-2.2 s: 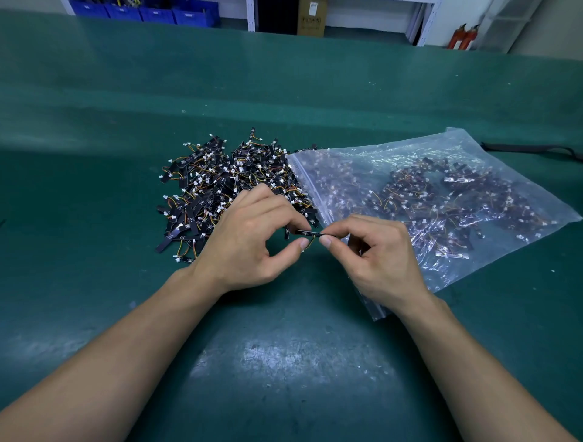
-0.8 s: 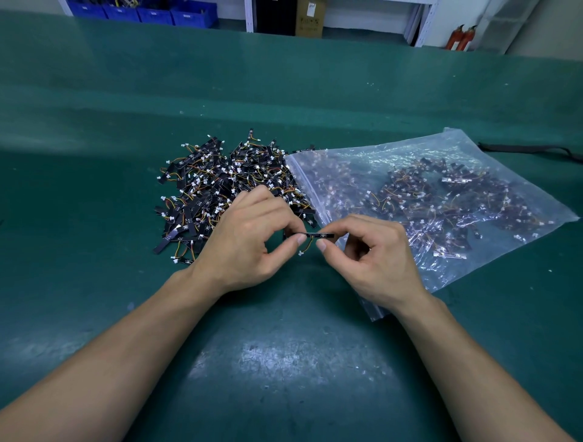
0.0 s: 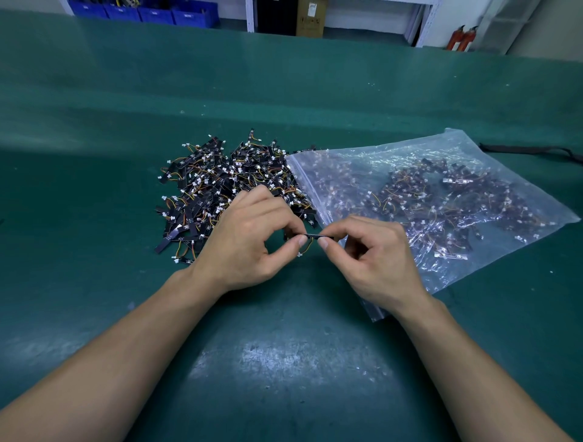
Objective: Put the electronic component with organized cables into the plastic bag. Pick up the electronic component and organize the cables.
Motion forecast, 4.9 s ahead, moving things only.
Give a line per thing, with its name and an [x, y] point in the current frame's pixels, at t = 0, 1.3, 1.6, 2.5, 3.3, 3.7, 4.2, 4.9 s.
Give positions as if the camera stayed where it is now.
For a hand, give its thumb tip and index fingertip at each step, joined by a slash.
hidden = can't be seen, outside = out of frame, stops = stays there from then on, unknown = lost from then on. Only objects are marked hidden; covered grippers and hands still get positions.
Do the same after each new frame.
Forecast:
clear plastic zip bag of components: [428, 209] [428, 209] [428, 209] [428, 209] [431, 209] [441, 208] [451, 205] [453, 208]
small black component with wires: [312, 236] [312, 235] [312, 236] [312, 236] [309, 233] [324, 228] [346, 222] hidden
left hand: [302, 234]/[296, 235] [303, 233]/[298, 236] [303, 235]/[298, 237] [301, 232]/[296, 235] [300, 228]/[295, 232] [312, 224]/[310, 225] [344, 223]/[338, 222] [369, 206]/[368, 208]
right hand: [323, 237]/[322, 239] [322, 238]/[322, 238] [322, 238]/[320, 238] [321, 240]/[320, 238] [332, 245]/[334, 219] [354, 222]/[347, 208] [371, 212]/[364, 200] [375, 215]/[365, 203]

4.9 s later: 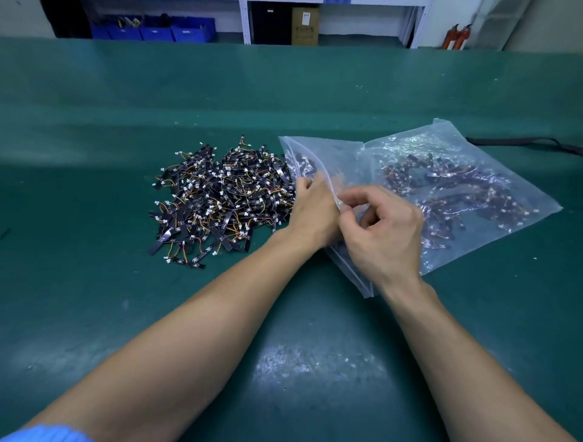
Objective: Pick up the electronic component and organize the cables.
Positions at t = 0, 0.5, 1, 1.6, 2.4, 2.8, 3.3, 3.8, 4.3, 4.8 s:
clear plastic zip bag of components: [422, 197] [407, 201] [401, 201] stops
left hand: [349, 201]/[348, 203] [280, 228]/[265, 229] [263, 221]/[260, 228] [287, 231]/[283, 230] [288, 231]/[283, 233] [287, 230]/[283, 233] [287, 230]/[283, 232] [286, 230]/[282, 233] [287, 232]/[282, 234] [293, 230]/[289, 229]
right hand: [352, 208]/[342, 197] [316, 236]/[313, 228] [316, 233]/[314, 231] [302, 228]/[306, 242] [304, 231]/[301, 231] [303, 232]/[300, 226] [305, 231]/[301, 228] [304, 231]/[301, 232] [302, 233]/[301, 236] [300, 237]/[298, 240]

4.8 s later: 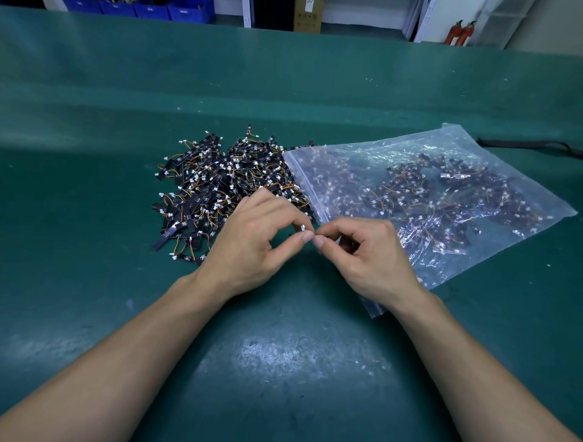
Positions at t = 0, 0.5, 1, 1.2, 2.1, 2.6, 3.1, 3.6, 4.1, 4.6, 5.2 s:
left hand: [310, 230]/[305, 229] [301, 219]/[295, 230] [297, 225]/[297, 231] [299, 226]/[296, 234] [301, 229]/[297, 228] stops
right hand: [316, 238]/[314, 241] [321, 231]/[317, 240] [321, 229]/[316, 233] [319, 230]/[318, 238] [319, 234]/[314, 233] [319, 232]/[317, 230] [320, 232]/[317, 229] [319, 235]/[318, 219] [321, 231]/[319, 229] stops

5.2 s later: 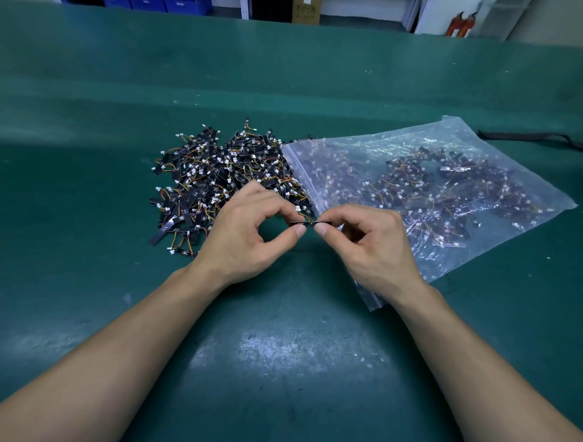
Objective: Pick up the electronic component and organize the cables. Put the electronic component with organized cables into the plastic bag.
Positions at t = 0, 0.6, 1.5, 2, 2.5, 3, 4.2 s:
clear plastic zip bag of components: [426, 197] [426, 197] [443, 194] [452, 194] [441, 195] [424, 197] [424, 197]
small black component with wires: [310, 223] [309, 223] [319, 213] hidden hidden hidden hidden
left hand: [301, 224]/[297, 223] [297, 222]/[294, 224] [307, 213]/[302, 217] [361, 198]/[358, 208] [351, 206]/[337, 216] [247, 200]/[239, 201] [293, 213]/[288, 211]
right hand: [319, 223]/[317, 226] [318, 223]/[317, 225] [363, 206]/[358, 194] [372, 198]/[372, 181] [360, 203]/[358, 190] [331, 229]/[332, 225] [311, 231]/[309, 227]

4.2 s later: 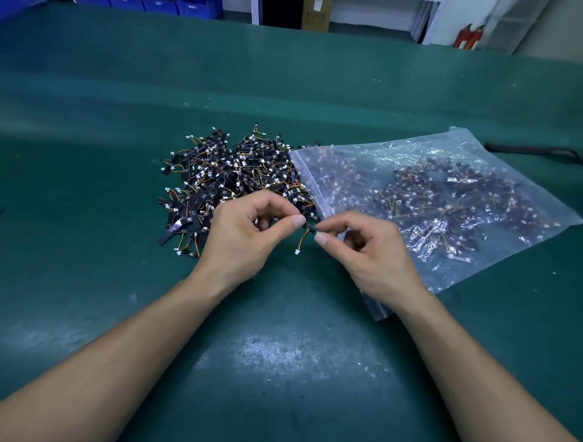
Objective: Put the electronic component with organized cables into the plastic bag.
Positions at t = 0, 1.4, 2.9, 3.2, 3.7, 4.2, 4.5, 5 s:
left hand: [302, 219]/[297, 217] [303, 231]/[299, 236] [304, 235]/[302, 232] [300, 231]/[299, 234] stops

